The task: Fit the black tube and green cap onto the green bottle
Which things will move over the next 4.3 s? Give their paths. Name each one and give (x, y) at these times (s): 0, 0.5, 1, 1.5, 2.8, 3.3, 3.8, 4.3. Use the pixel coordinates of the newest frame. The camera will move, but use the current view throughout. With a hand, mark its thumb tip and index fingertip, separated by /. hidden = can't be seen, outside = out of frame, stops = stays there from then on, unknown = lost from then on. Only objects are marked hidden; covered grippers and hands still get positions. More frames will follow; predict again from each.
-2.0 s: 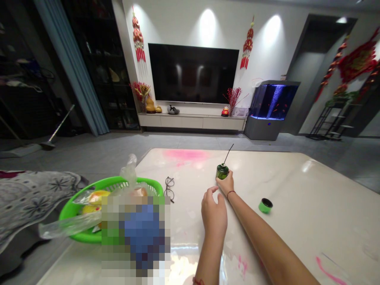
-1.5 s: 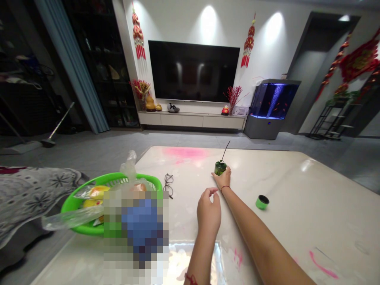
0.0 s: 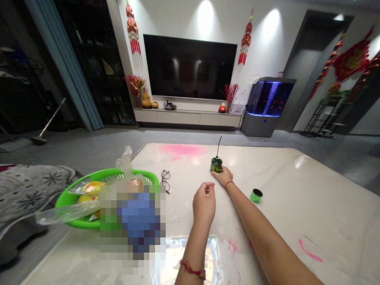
right hand: (212, 172)/(218, 169) (212, 171)/(221, 166) (215, 171)/(220, 165) (214, 171)/(222, 165) (217, 170)/(223, 162) stops

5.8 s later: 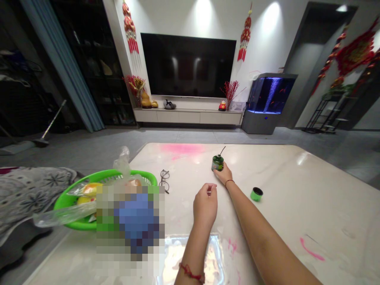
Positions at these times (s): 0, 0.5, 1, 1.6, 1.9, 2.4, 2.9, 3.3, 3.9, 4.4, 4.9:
left hand: (214, 187)/(218, 188) (214, 187)/(218, 188) (214, 187)/(218, 188) (213, 186)/(217, 187) (214, 187)/(218, 187) (213, 187)/(217, 187) (214, 187)/(218, 188) (215, 187)/(219, 188) (217, 190)/(219, 191) (217, 197)/(220, 189) (213, 203)/(216, 184)

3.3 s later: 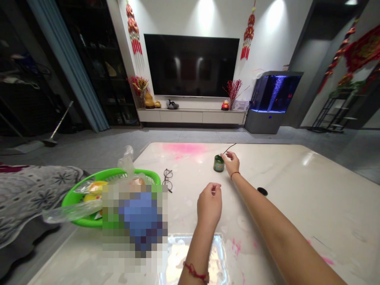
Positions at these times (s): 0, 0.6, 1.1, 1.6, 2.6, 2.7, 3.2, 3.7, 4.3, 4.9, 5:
thin black tube: (229, 148) (230, 146) (230, 146) (230, 146) (230, 146) (230, 146) (230, 146) (230, 146) (225, 149) (236, 138) (240, 141)
left hand: (218, 187)/(223, 188) (220, 190)/(222, 190) (220, 197)/(223, 189) (216, 202)/(219, 184) (210, 198)/(214, 204) (210, 198)/(215, 204) (211, 196)/(214, 201) stops
right hand: (223, 154)/(226, 153) (233, 160)/(236, 167) (248, 193)/(239, 181) (245, 195)/(238, 184) (247, 191)/(247, 201) (246, 191)/(247, 202) (245, 190)/(246, 199) (218, 159)/(223, 154) (219, 154)/(219, 154) (231, 138)/(232, 140) (233, 141)/(235, 142)

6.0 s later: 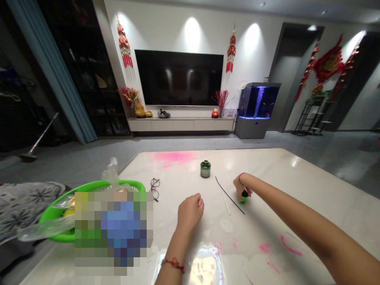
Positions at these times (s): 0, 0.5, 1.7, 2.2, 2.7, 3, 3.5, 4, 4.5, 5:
green glass bottle: (205, 169) (205, 169) (205, 178) (211, 205) (213, 207) (214, 207) (213, 207) (213, 207) (213, 207) (214, 195)
thin black tube: (229, 196) (229, 196) (229, 196) (229, 196) (229, 196) (229, 196) (229, 196) (229, 196) (227, 193) (229, 187)
shiny green cap: (243, 196) (208, 157) (205, 167) (213, 192) (216, 193) (217, 192) (214, 192) (214, 193) (214, 193) (214, 182)
left hand: (199, 202)/(199, 209) (201, 202)/(202, 208) (196, 202)/(197, 206) (209, 217)/(199, 198) (216, 219)/(214, 206) stops
right hand: (239, 200)/(240, 194) (207, 161)/(209, 156) (202, 177)/(205, 172) (210, 207)/(210, 197) (220, 205)/(210, 192) (222, 201)/(212, 192) (229, 188)/(222, 186) (234, 182)/(225, 182) (228, 202)/(228, 201) (227, 194)/(226, 193)

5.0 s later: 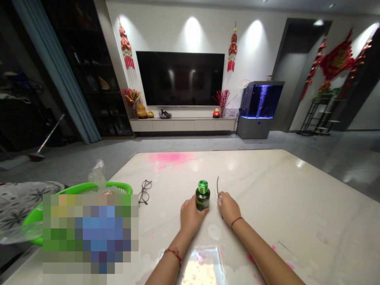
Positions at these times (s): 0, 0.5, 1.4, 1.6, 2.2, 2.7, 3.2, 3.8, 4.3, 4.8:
green glass bottle: (202, 200) (202, 199) (201, 193) (201, 193) (201, 193) (201, 193) (201, 193) (199, 192) (198, 195) (200, 202)
shiny green cap: (203, 187) (201, 186) (201, 180) (201, 180) (201, 180) (201, 180) (201, 180) (200, 180) (199, 182) (201, 189)
left hand: (206, 211)/(199, 197) (200, 209)/(194, 198) (203, 202)/(198, 190) (201, 203)/(197, 191) (195, 207)/(183, 221) (192, 200)/(187, 221) (195, 199)/(195, 204) (199, 195)/(195, 185) (202, 203)/(193, 188) (196, 210)/(194, 196)
right hand: (219, 199)/(218, 198) (215, 202)/(213, 200) (214, 203)/(206, 195) (213, 202)/(208, 189) (225, 209)/(227, 223) (221, 200)/(237, 216) (213, 199)/(214, 209) (206, 199)/(203, 190) (205, 201)/(203, 195) (209, 204)/(206, 201)

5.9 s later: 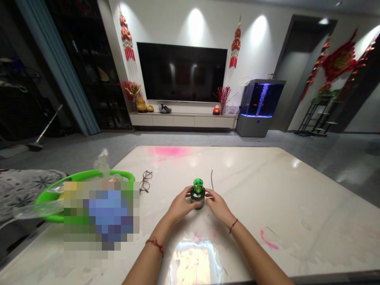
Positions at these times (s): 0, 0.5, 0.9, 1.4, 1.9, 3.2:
right hand: (207, 199)/(202, 189) (208, 187)/(207, 184) (202, 192)/(202, 184) (198, 195)/(199, 185) (197, 199)/(202, 181) (198, 201)/(199, 183)

